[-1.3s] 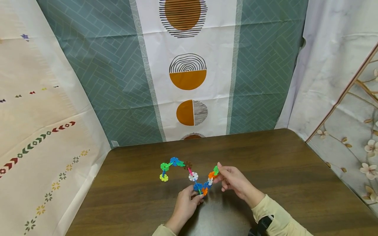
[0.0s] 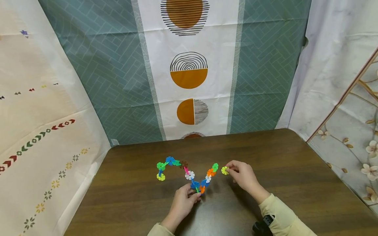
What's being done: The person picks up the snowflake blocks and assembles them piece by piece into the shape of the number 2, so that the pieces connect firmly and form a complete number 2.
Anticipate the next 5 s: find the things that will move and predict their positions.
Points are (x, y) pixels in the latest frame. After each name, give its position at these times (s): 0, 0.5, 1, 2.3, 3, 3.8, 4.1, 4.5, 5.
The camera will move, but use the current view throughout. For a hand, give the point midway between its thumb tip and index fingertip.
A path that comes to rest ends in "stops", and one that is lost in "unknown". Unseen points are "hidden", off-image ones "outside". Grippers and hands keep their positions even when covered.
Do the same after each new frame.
yellow snowflake block: (224, 170) (223, 163) (223, 165) (222, 165) (218, 162) (217, 162) (218, 162) (218, 163) (220, 165)
pink snowflake block: (227, 170) (227, 170) (227, 170) (227, 170) (227, 170) (231, 173) (230, 171) (227, 159) (225, 161)
right hand: (224, 171) (223, 163) (221, 164) (215, 169) (219, 160) (229, 175) (228, 169) (225, 158) (223, 158)

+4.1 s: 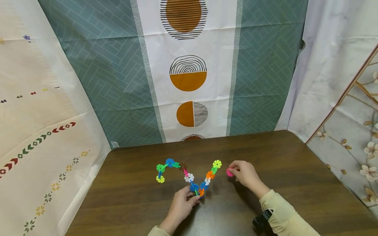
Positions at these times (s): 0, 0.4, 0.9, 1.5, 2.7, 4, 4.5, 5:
yellow snowflake block: (217, 164) (218, 165) (220, 167) (220, 169) (220, 170) (220, 171) (221, 174) (224, 183)
pink snowflake block: (230, 172) (226, 161) (225, 162) (225, 164) (226, 165) (225, 167) (226, 170) (231, 181)
left hand: (197, 197) (198, 197) (198, 198) (198, 198) (197, 198) (198, 197) (196, 198) (190, 201)
right hand: (228, 170) (224, 159) (223, 159) (221, 162) (223, 167) (222, 168) (223, 167) (227, 178)

